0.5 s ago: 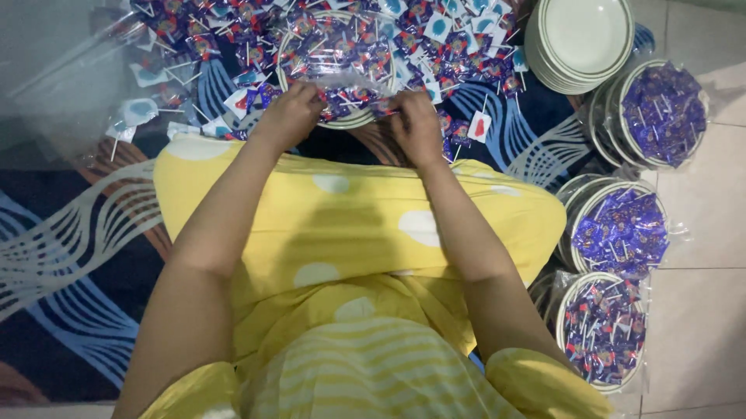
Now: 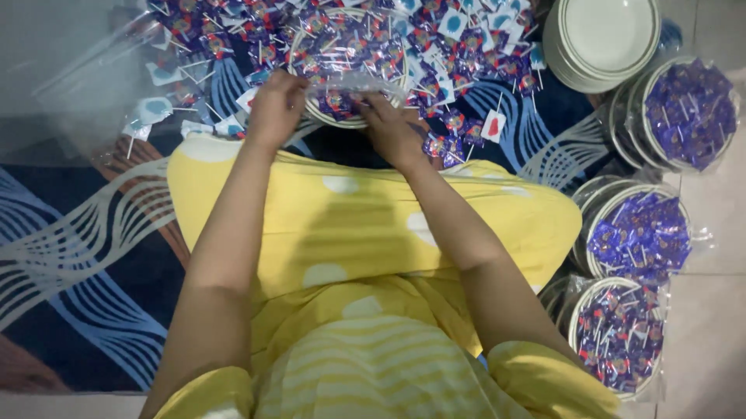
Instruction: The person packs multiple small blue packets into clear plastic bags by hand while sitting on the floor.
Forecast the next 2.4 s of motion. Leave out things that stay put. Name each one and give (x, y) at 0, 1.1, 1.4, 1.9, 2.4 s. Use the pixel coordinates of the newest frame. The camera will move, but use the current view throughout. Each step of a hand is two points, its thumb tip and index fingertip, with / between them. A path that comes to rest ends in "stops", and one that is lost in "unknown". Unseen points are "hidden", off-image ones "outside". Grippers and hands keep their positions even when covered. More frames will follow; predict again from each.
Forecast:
small blue lollipop packet: hidden (427, 104) (430, 105) (380, 126) (352, 103)
left hand: (298, 91)/(308, 85) (277, 105)/(284, 87) (256, 92)/(256, 76) (221, 80)/(215, 63) (202, 71)/(196, 47)
right hand: (373, 126)/(360, 105) (445, 107)/(436, 87) (436, 108)/(434, 100) (391, 128)/(386, 121) (355, 107)/(365, 91)

